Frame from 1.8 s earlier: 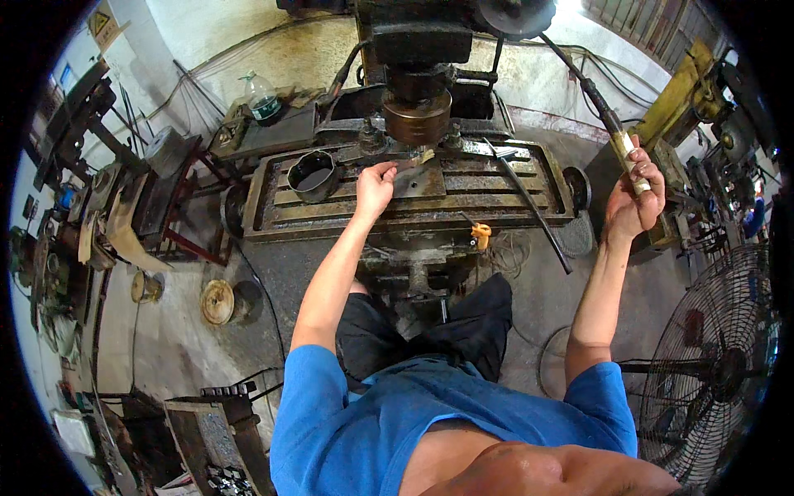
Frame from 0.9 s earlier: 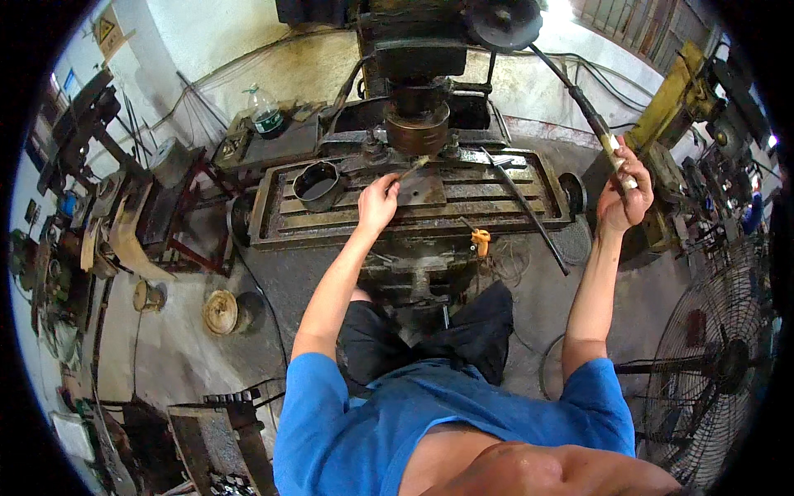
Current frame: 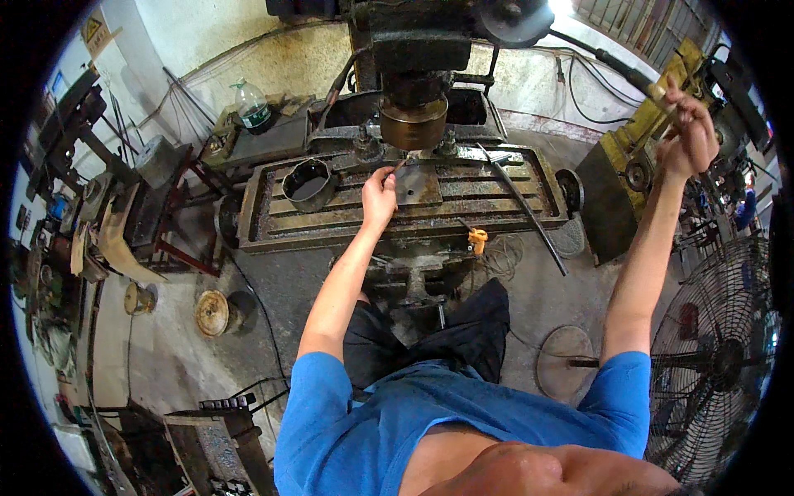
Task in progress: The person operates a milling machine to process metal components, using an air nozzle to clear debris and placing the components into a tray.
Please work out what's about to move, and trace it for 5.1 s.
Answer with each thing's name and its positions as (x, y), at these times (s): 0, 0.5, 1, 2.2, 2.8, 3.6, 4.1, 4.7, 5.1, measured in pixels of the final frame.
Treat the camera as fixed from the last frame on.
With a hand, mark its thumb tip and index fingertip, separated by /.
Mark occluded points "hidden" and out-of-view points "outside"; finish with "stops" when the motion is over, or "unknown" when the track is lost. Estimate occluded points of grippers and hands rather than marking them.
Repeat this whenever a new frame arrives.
small wooden-handled brush: (401, 165) (372, 166) (308, 174) (308, 181) stops
long feed lever with pale grip: (623, 71) (639, 23) (651, 20) (651, 20) (651, 20) (651, 20) (651, 20) (651, 20) hidden
orange air nozzle gun: (476, 238) (476, 238) (475, 234) (476, 179) (466, 189) (360, 297) (289, 336) (450, 204) (501, 188)
small square metal component: hidden hidden hidden hidden hidden (180, 440) (219, 321) (321, 235) (386, 186)
left hand: (392, 176)/(393, 171) (357, 187)/(357, 177) (314, 199)/(303, 183) (233, 494)/(224, 492) (221, 475)/(221, 483) (186, 442)/(181, 442) (216, 327)/(216, 320) (310, 222)/(317, 229) (389, 191)/(383, 187)
right hand: (692, 117)/(680, 101) (713, 78)/(722, 64) (475, 255)/(471, 244) (491, 197)/(497, 198) (485, 207)/(492, 205) (388, 314)/(377, 296) (318, 351)/(321, 336) (464, 225)/(472, 220) (499, 222)/(482, 202)

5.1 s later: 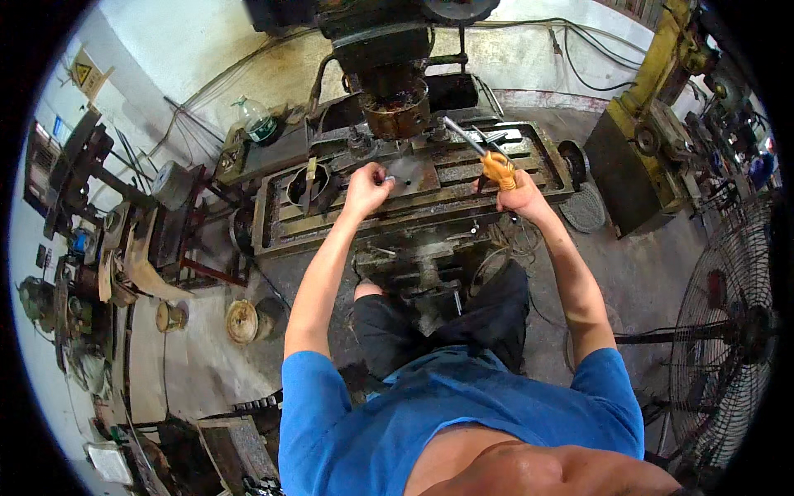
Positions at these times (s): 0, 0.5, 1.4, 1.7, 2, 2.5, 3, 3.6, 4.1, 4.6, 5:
small wooden-handled brush: (309, 184) (309, 184) (309, 184) (309, 184) (309, 184) (312, 178) (377, 159) (393, 156) (399, 167) (405, 164) (404, 162)
long feed lever with pale grip: hidden hidden outside (607, 55) (601, 70) (596, 64) (600, 67) (595, 79) (582, 82) (579, 82) (587, 76)
orange air nozzle gun: (496, 167) (482, 223) stops
small square metal component: (386, 179) (404, 171) (402, 151) (400, 152) (401, 151) hidden hidden hidden hidden hidden hidden
left hand: (390, 183)/(383, 180) (404, 176)/(402, 167) (408, 157)/(392, 161) (407, 158)/(392, 162) (411, 156)/(391, 163) (317, 196)/(297, 181) (361, 170)/(366, 169) (381, 163)/(381, 162) (379, 182)/(382, 178) (386, 180)/(387, 175) (388, 178)/(389, 173)
right hand: (500, 202)/(481, 184) (491, 232)/(493, 225) unknown

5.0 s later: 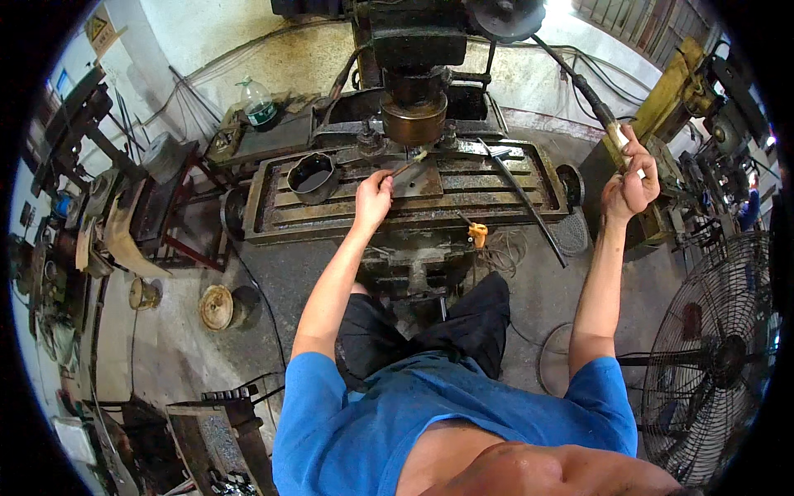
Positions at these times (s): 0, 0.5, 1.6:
small wooden-handled brush: (407, 165) (410, 162) (311, 158)
long feed lever with pale grip: (597, 105) (608, 91) (643, 25)
left hand: (390, 178)/(391, 174) (391, 174)/(392, 170) (305, 176)/(301, 169)
right hand: (630, 167)/(630, 167) (652, 145)/(650, 147) (525, 234)/(522, 220)

